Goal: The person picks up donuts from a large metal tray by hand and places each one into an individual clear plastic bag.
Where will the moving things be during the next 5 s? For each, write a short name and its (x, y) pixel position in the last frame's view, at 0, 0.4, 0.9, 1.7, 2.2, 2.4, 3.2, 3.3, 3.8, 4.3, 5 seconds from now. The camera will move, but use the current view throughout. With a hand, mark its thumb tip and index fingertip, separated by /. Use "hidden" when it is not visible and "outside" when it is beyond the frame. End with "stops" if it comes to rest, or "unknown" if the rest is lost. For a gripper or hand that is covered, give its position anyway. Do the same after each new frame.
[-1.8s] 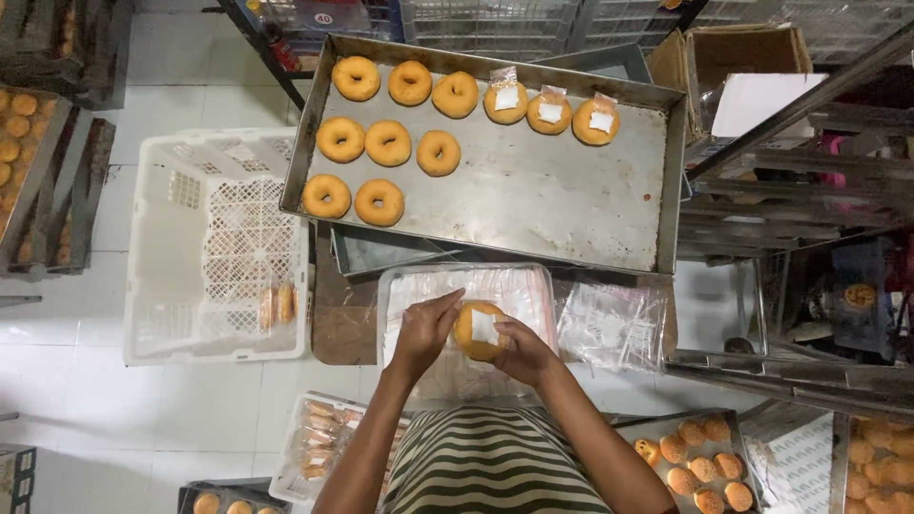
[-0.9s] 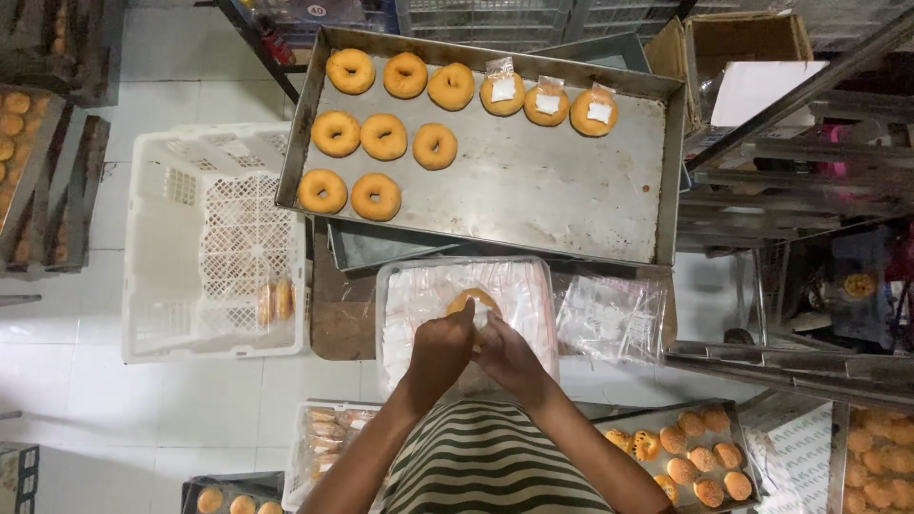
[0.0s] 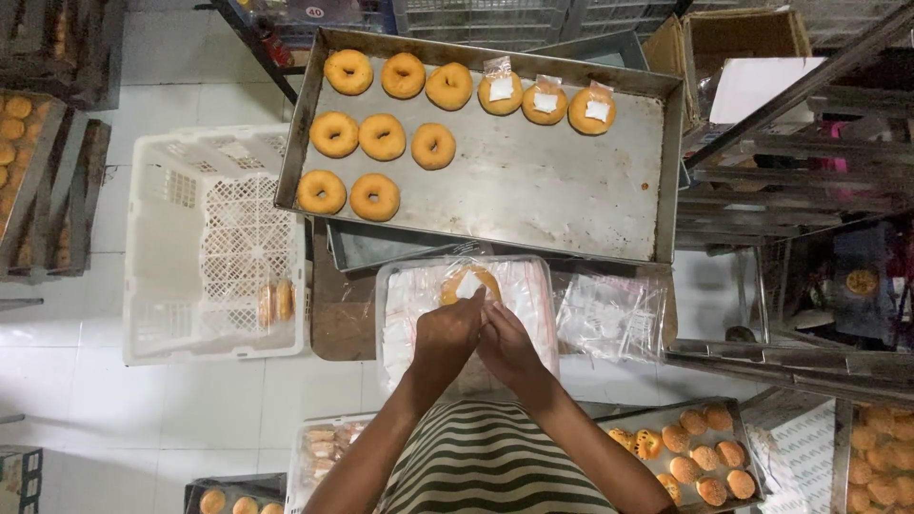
donut with white sugar packet: (470, 291) (468, 288) (468, 284) (466, 278) (468, 275) (479, 274) (486, 302) (478, 301) (469, 289) (469, 297) (473, 312)
clear plastic bag: (468, 283) (468, 282) (468, 282) (465, 282) (468, 278) (478, 282) (486, 296) (478, 292) (470, 269) (468, 282) (474, 299)
left hand: (480, 314)/(482, 287) (487, 322)/(489, 308) (486, 320)/(490, 304) (497, 349)/(501, 339) (486, 310)/(489, 300) (464, 281)/(472, 261) (462, 276)/(490, 268) (459, 265)/(487, 256) (458, 288)/(444, 241) (426, 276)/(444, 248) (420, 273)/(452, 241)
right hand: (491, 303)/(478, 303) (488, 307)/(473, 302) (493, 299)/(474, 299) (485, 299)/(470, 286) (491, 297)/(477, 293) (483, 298)/(472, 278) (492, 328)/(481, 257) (489, 323)/(482, 273) (490, 295)/(484, 272) (506, 273)/(493, 257) (540, 250)/(533, 230)

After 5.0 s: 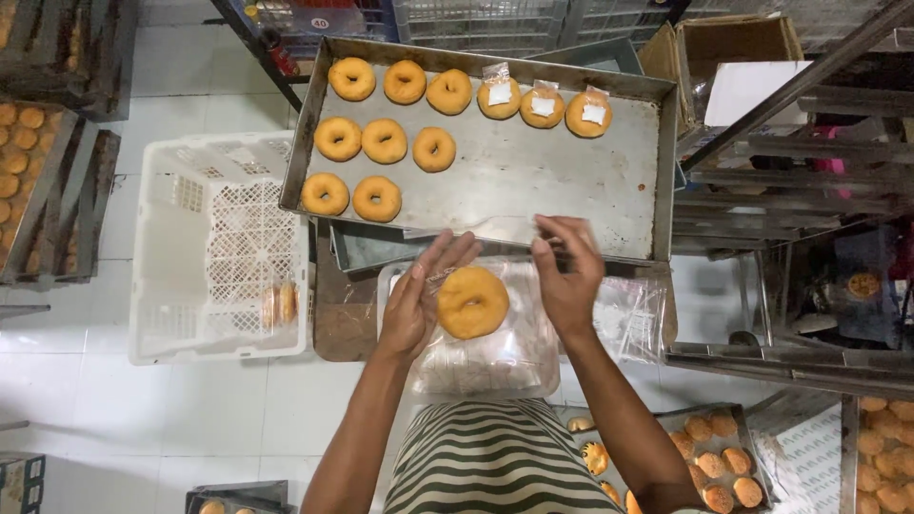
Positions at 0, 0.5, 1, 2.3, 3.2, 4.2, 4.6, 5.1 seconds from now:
donut with white sugar packet: (471, 301) (476, 318) (468, 326) (468, 300) (464, 308) (473, 328) (323, 286) (279, 242)
clear plastic bag: (471, 288) (475, 308) (468, 314) (468, 296) (465, 303) (472, 322) (328, 288) (276, 240)
left hand: (419, 263)/(450, 233) (459, 287)/(480, 262) (419, 285)/(454, 256) (404, 298)/(428, 266) (461, 316)/(460, 246) (452, 349)/(463, 293) (309, 301)/(311, 287) (280, 245)/(265, 242)
right hand: (535, 239)/(528, 221) (482, 265)/(482, 249) (563, 200)/(567, 212) (518, 267)/(498, 247) (492, 282)/(494, 296) (474, 283)/(484, 292) (494, 274)/(501, 295) (522, 325)/(517, 341)

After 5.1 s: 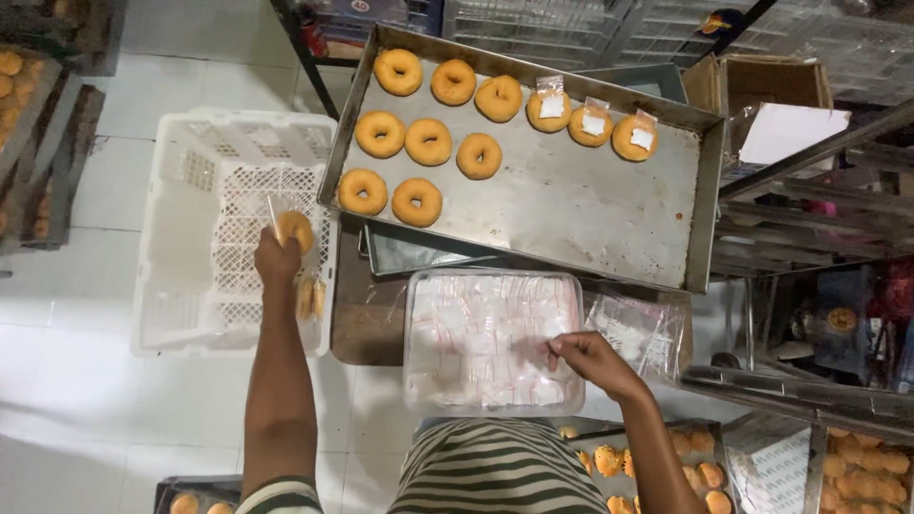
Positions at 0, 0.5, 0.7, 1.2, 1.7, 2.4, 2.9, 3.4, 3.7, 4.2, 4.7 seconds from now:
donut with white sugar packet: (293, 231) (317, 235) stops
clear plastic bag: (290, 228) (317, 234) (320, 238) (323, 238) (316, 241) stops
clear plastic bag: hidden hidden hidden hidden hidden hidden hidden (632, 356) (553, 356) (548, 286) (516, 299)
left hand: (293, 234)/(277, 229) (313, 242)/(301, 239) (325, 244)/(310, 246) (321, 248)/(313, 252) (476, 307)/(468, 307) (496, 322)/(483, 317) (492, 306)/(500, 295) (512, 316)/(513, 318) (540, 353)/(547, 344) (492, 300)/(496, 303) (505, 307)/(521, 296)
right hand: (553, 344)/(544, 360) (566, 366)/(555, 383) (559, 365)/(550, 382) (567, 365)/(557, 384) (596, 379)/(581, 375) (612, 412)/(605, 387) (623, 417)/(626, 402) (614, 370)/(616, 366) (561, 366)/(562, 311) (580, 312)/(574, 289) (530, 341)/(530, 308)

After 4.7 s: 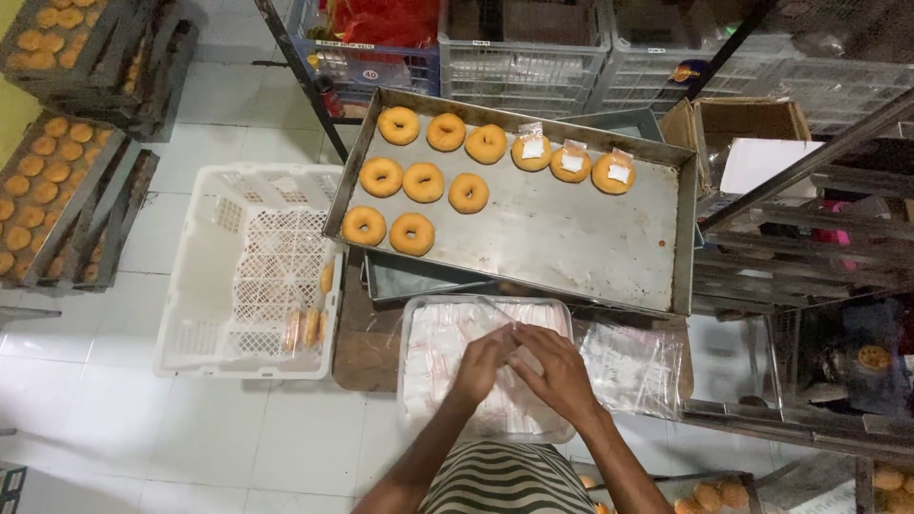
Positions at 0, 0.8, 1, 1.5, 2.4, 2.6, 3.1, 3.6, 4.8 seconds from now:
donut with white sugar packet: (613, 174) (613, 174) (613, 174) (613, 174) (614, 165) (614, 169) (621, 179) (609, 216) (492, 368)
clear plastic bag: (503, 326) (502, 334) (504, 339) (499, 354) (499, 360) (499, 361) (489, 360) (458, 334) (464, 333)
left hand: (495, 334)/(512, 325) (504, 347)/(506, 347) (508, 347)/(504, 345) (502, 346)/(506, 349) (499, 350)/(507, 345) (497, 355)/(508, 349) (494, 346)/(499, 347) (466, 336)/(461, 331) (482, 337)/(460, 316)
right hand: (514, 365)/(513, 332) (527, 334)/(526, 331) (525, 332)/(524, 330) (628, 187)/(637, 182) (620, 153)/(626, 164) (619, 159)/(631, 170) (626, 172)/(634, 167) (619, 221)/(620, 212) (509, 366)/(489, 351)

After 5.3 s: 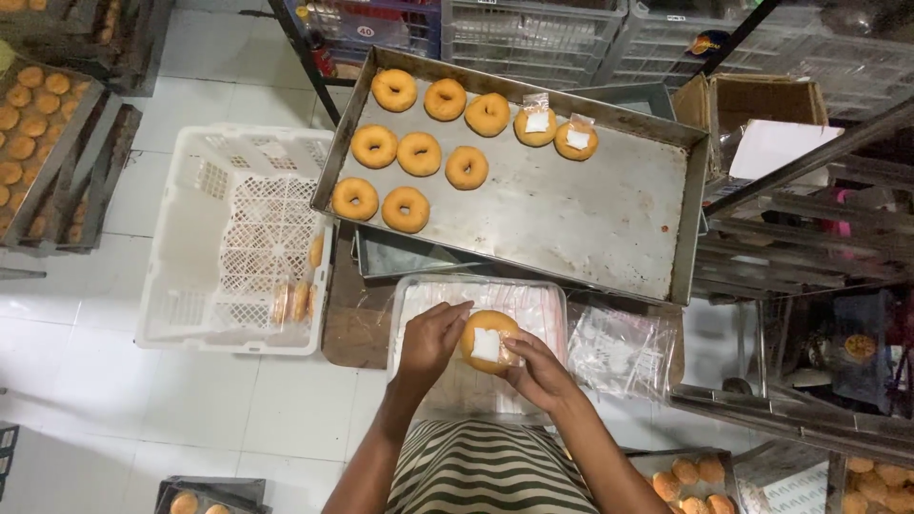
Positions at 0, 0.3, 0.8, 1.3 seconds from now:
clear plastic bag: (466, 320) (478, 321) (487, 322) (486, 317)
left hand: (464, 316)/(469, 301) (478, 333)/(483, 314) (489, 347)/(499, 328) (484, 347)/(494, 325)

